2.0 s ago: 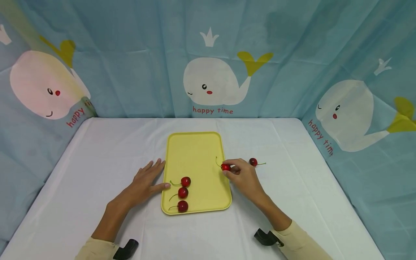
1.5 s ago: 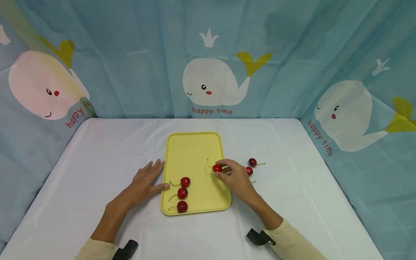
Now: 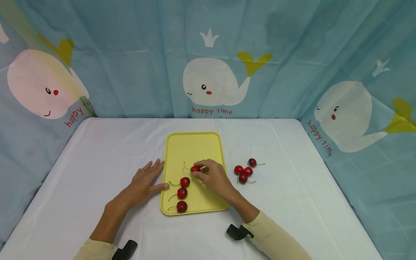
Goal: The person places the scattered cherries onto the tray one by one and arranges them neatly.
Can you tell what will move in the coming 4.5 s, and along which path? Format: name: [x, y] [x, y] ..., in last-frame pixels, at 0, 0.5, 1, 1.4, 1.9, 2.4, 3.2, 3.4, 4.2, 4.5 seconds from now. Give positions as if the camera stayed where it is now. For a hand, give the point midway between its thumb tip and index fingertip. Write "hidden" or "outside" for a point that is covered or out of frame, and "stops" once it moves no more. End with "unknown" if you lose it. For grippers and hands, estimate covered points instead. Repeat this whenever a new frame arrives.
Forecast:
red cherry: [195, 170] [191, 170] [188, 170] [184, 172] stops
right hand: [188, 172] [183, 171] [181, 171] [178, 173] [179, 172] [187, 171] [205, 168] [210, 167] [231, 161] [238, 160]

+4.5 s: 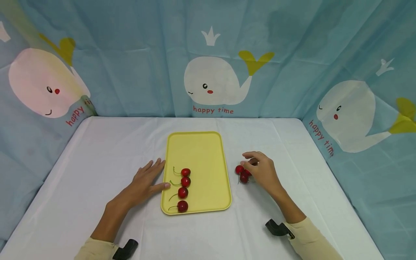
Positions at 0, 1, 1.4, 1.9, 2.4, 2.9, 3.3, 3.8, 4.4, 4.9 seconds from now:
red cherry: [254, 162] [254, 162] [255, 162] [257, 160] [259, 156] [255, 156] [249, 157] [238, 160] [227, 162] [219, 165]
right hand: [239, 160] [249, 162] [250, 163] [251, 161] [254, 157] [250, 156] [245, 157] [233, 161] [222, 163] [213, 167]

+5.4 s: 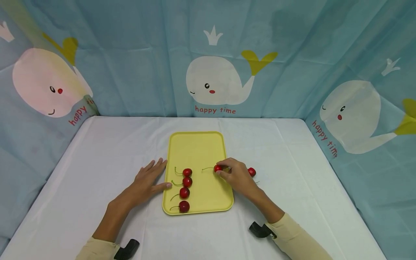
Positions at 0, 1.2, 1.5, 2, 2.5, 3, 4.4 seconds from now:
right hand: [213, 170] [214, 170] [220, 168] [232, 167] [243, 168] [246, 172] [248, 171]

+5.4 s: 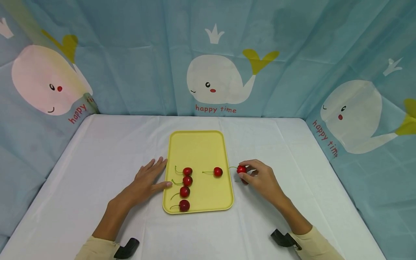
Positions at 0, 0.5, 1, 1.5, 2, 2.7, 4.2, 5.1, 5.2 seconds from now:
red cherry: [242, 170] [231, 173] [224, 175] [220, 179] stops
right hand: [236, 172] [225, 176] [218, 178] [214, 181] [212, 182] [214, 182] [242, 169] [241, 172] [241, 172]

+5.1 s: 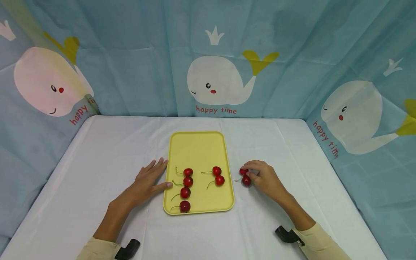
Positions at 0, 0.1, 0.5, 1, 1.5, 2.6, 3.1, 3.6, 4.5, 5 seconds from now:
red cherry: [243, 171] [244, 171] [245, 171] [246, 170] [245, 170] [234, 178] [229, 182] [224, 187] [220, 189] [220, 189]
right hand: [242, 173] [242, 173] [241, 173] [241, 173] [241, 172] [229, 181] [223, 186] [219, 190] [215, 193] [216, 193]

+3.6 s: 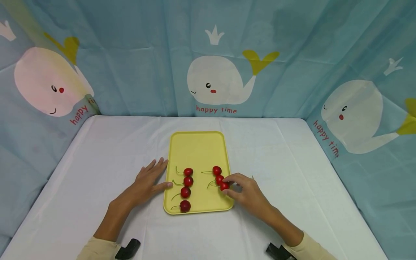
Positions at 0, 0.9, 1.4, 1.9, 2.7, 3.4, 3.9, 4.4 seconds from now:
right hand: [219, 190] [215, 193] [216, 193] [226, 187] [239, 185] [241, 190] [245, 184] [246, 181]

